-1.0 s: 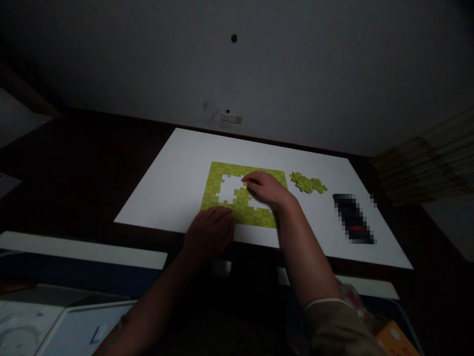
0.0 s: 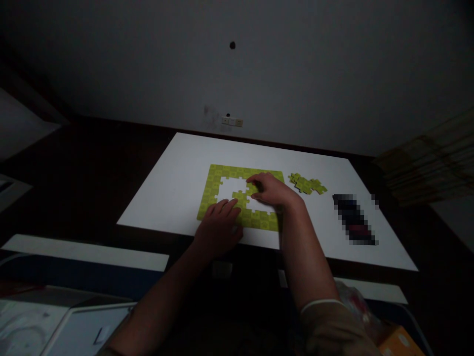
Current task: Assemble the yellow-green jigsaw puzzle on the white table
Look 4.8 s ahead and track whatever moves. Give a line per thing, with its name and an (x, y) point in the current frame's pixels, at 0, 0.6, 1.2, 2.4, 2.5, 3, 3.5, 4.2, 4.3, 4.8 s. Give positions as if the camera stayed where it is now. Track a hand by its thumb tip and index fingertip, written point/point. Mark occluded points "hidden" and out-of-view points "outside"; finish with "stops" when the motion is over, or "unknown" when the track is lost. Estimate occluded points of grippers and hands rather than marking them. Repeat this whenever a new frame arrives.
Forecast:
yellow-green jigsaw piece: (253, 189) (255, 195) (255, 197) (263, 189) (264, 188) (237, 201) (233, 187) (229, 182) stops
left hand: (237, 226)/(241, 213) (238, 224)/(241, 208) (238, 224)/(241, 208) (231, 222)/(233, 202) (230, 222)/(229, 198) (227, 227)/(226, 206) (226, 227)/(228, 215) (225, 226)/(228, 219) stops
right hand: (253, 196)/(245, 182) (255, 199)/(247, 189) (252, 200)/(247, 193) (265, 186)/(257, 183) (266, 185)/(260, 183) (235, 223)/(227, 211) (237, 189)/(235, 179) (232, 184)/(234, 180) (231, 184)/(233, 179) (230, 184)/(229, 180)

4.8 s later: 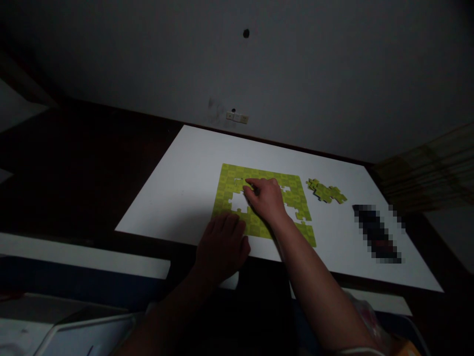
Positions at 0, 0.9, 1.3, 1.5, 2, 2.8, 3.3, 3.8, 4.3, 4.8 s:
yellow-green jigsaw piece: (242, 185) (239, 200) (239, 198) (240, 198) (241, 197) (245, 186) (245, 186) (245, 190) (243, 190) (283, 200)
right hand: (245, 187)/(243, 182) (243, 194)/(240, 190) (242, 197)/(238, 189) (242, 198)/(236, 191) (241, 199)/(234, 194) (252, 188)/(246, 171) (249, 191)/(246, 174) (251, 189)/(253, 186) (251, 190)/(254, 186) (288, 203)/(283, 191)

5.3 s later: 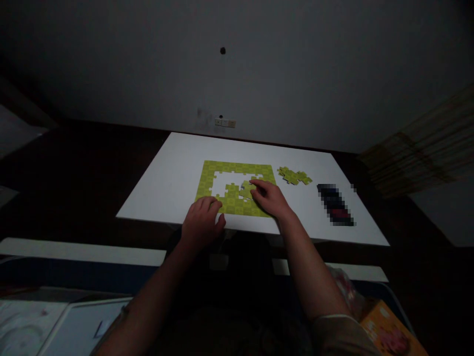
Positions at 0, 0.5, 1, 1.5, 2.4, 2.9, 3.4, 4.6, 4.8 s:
yellow-green jigsaw piece: (248, 188) (245, 190) (243, 191) (269, 184) (261, 181) (259, 189) (255, 191) stops
left hand: (219, 214)/(222, 208) (219, 214)/(221, 208) (219, 214)/(222, 207) (219, 214)/(221, 207) (254, 215)/(251, 195) (253, 217)/(251, 200) stops
right hand: (252, 191)/(248, 183) (251, 192)/(242, 185) (245, 195)/(242, 187) (276, 179)/(270, 177) (258, 185)/(264, 176) (265, 183)/(261, 182) (260, 186)/(256, 184) stops

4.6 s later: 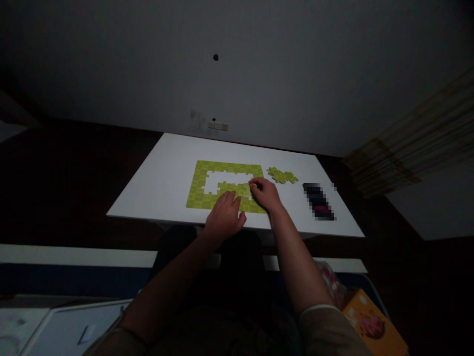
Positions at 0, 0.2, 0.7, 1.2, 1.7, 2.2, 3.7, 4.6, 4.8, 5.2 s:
yellow-green jigsaw piece: (245, 190) (245, 190) (255, 183) (253, 183) (254, 183) (253, 184) (246, 183) (249, 190) stops
right hand: (251, 186)/(248, 184) (251, 185)/(248, 184) (263, 179)/(259, 177) (260, 180)/(258, 179) (260, 180)/(257, 179) (259, 181)/(256, 180) (251, 179)/(251, 176) (250, 192)/(249, 185) stops

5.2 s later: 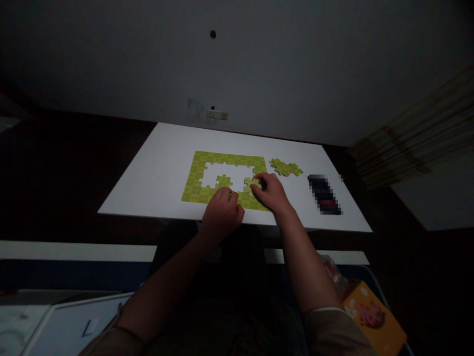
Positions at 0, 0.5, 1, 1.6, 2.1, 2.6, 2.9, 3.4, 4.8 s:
yellow-green jigsaw piece: (252, 184) (265, 180) (260, 179) (268, 179) (267, 178) (267, 178) (268, 178) (269, 178) hidden
left hand: (236, 205)/(237, 202) (236, 205)/(237, 202) (236, 205)/(237, 201) (256, 208)/(253, 193) (257, 202)/(253, 190) (268, 208)/(267, 193) (276, 214)/(273, 194) (276, 214)/(269, 196) (273, 213)/(267, 193)
right hand: (252, 186)/(253, 180) (273, 175)/(269, 172) (269, 175)/(268, 173) (277, 174)/(274, 173) stops

